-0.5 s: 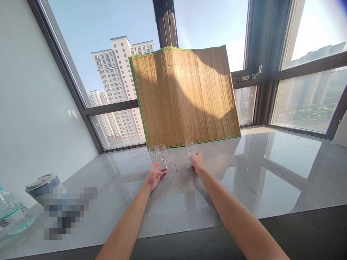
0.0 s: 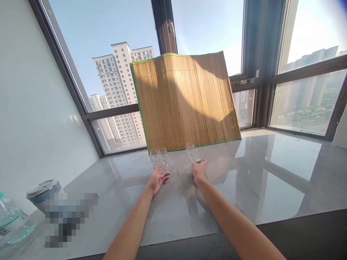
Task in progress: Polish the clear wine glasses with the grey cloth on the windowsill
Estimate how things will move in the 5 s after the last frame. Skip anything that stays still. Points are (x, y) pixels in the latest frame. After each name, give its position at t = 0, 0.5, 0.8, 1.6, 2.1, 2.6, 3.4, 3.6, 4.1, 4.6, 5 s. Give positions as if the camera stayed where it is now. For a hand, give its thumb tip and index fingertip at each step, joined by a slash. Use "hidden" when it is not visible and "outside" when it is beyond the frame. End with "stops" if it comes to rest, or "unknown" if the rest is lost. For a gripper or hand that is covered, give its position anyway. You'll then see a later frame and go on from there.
grey cloth: (197, 163) (180, 171) (178, 173) (177, 173) (171, 175) (181, 168) (180, 178) (179, 176) (184, 165) (182, 174) (176, 180)
clear wine glass: (164, 160) (164, 160) (170, 173) (171, 173) (168, 172) (171, 170) (172, 175) (172, 175) (172, 173) (173, 170) (168, 176)
left hand: (164, 175)/(161, 163) (166, 174)/(164, 164) (169, 176)/(169, 169) (170, 176)/(171, 172) (165, 176)/(166, 175) (166, 177)/(169, 176) (164, 175)/(169, 172) (166, 173)/(167, 170) (164, 177)/(169, 174) (165, 174)/(167, 171) (167, 171)/(168, 171)
right hand: (192, 162)/(200, 157) (180, 174)/(182, 159) (179, 177)/(178, 158) (178, 178)/(177, 157) (176, 179)/(169, 165) (182, 172)/(180, 161) (179, 176)/(179, 168) (177, 174)/(177, 167) (181, 169)/(183, 159) (181, 173)/(180, 165) (174, 181)/(173, 168)

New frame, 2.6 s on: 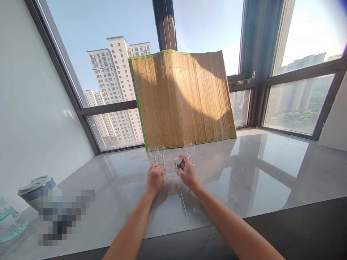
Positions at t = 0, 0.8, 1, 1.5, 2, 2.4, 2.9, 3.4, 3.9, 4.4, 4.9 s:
grey cloth: (179, 165) (178, 174) (177, 173) (183, 162) (180, 170) (174, 176) (177, 169) (173, 179) (179, 177) (193, 170) (196, 187)
clear wine glass: (170, 167) (171, 172) (171, 171) (171, 170) (172, 167) (167, 172) (157, 161) (169, 171) (177, 164) (194, 159) (193, 162)
right hand: (181, 168)/(179, 157) (178, 172)/(177, 164) (176, 171)/(176, 164) (179, 166)/(181, 156) (179, 170)/(179, 162) (173, 177)/(172, 165) (175, 171)/(176, 163) (171, 179)/(170, 166) (179, 176)/(179, 168) (193, 169)/(196, 163) (194, 183)/(199, 173)

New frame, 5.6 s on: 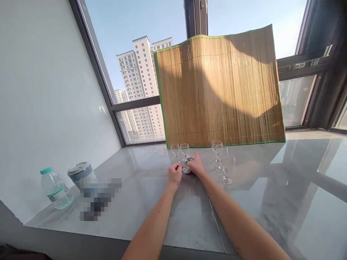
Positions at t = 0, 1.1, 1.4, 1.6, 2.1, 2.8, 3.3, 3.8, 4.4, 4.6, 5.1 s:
grey cloth: (189, 163) (197, 175) (192, 169) (192, 164) (197, 169) (196, 175) (190, 178) (194, 174) (199, 171) (199, 170) (193, 173)
clear wine glass: (184, 152) (184, 162) (185, 163) (184, 167) (187, 164) (188, 168) (178, 159) (189, 162) (204, 155) stops
right hand: (189, 164)/(194, 153) (198, 172)/(196, 159) (193, 169)/(193, 155) (192, 168)/(191, 156) (199, 167)/(197, 157) (196, 171)/(187, 159) (191, 174)/(191, 159) unknown

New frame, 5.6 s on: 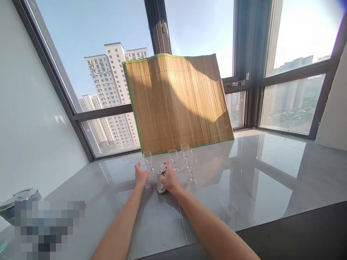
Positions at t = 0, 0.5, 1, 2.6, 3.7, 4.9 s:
grey cloth: (162, 180) (156, 171) (162, 177) (176, 173) (210, 162) (212, 166)
clear wine glass: (173, 159) (173, 159) (173, 159) (173, 159) (173, 159) (163, 165)
clear wine glass: (148, 162) (153, 172) (157, 178) (158, 170) (166, 166) (146, 164)
left hand: (149, 168)/(141, 164) (152, 175)/(154, 175) (150, 180)/(154, 177) (163, 177)/(162, 177) (170, 177)/(169, 179) (168, 173)/(167, 175)
right hand: (164, 176)/(163, 165) (158, 177)/(156, 163) (167, 171)/(163, 159) (185, 168)/(187, 154) (209, 165)/(209, 159) (209, 159)/(210, 150)

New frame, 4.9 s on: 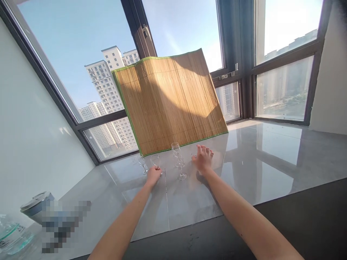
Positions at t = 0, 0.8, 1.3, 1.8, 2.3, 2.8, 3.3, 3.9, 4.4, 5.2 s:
clear wine glass: (176, 151) (176, 151) (176, 151) (176, 151) (176, 151) (176, 151) (176, 151) (174, 152) (149, 168) (151, 169)
clear wine glass: (178, 156) (178, 156) (178, 156) (178, 156) (176, 156) (162, 160) (151, 163) stops
clear wine glass: (181, 165) (179, 167) (142, 178) stops
clear wine glass: (156, 164) (143, 171) stops
left hand: (161, 171)/(159, 172) (133, 192)/(134, 194) (135, 193)/(135, 190) (141, 191)/(135, 180) (140, 190)/(139, 182) (142, 191)/(140, 184) (142, 190)/(141, 184) (141, 190)/(141, 185) (142, 191)/(141, 185) (133, 193)/(132, 200)
right hand: (196, 155)/(197, 147) (174, 169)/(176, 159) (135, 184)/(141, 172) (144, 165)/(141, 162) (164, 160)/(172, 151) (155, 158)/(160, 152) (147, 161)/(151, 152) (171, 152)/(172, 143) (145, 169)/(148, 156) (159, 168)/(158, 169)

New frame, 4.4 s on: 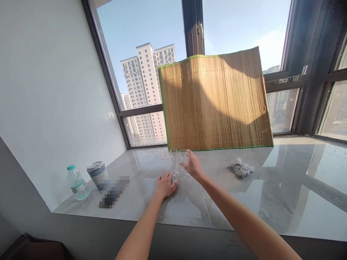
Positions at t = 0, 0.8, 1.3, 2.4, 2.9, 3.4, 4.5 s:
black smartphone: (113, 194) (113, 194) (113, 194) hidden (76, 241) outside (123, 210)
left hand: (177, 181)/(174, 175) (169, 180)/(168, 187) (169, 179)/(169, 185) unknown
right hand: (183, 162)/(186, 150) (196, 164)/(194, 165) (196, 165)/(195, 169) (199, 166)/(198, 173) stops

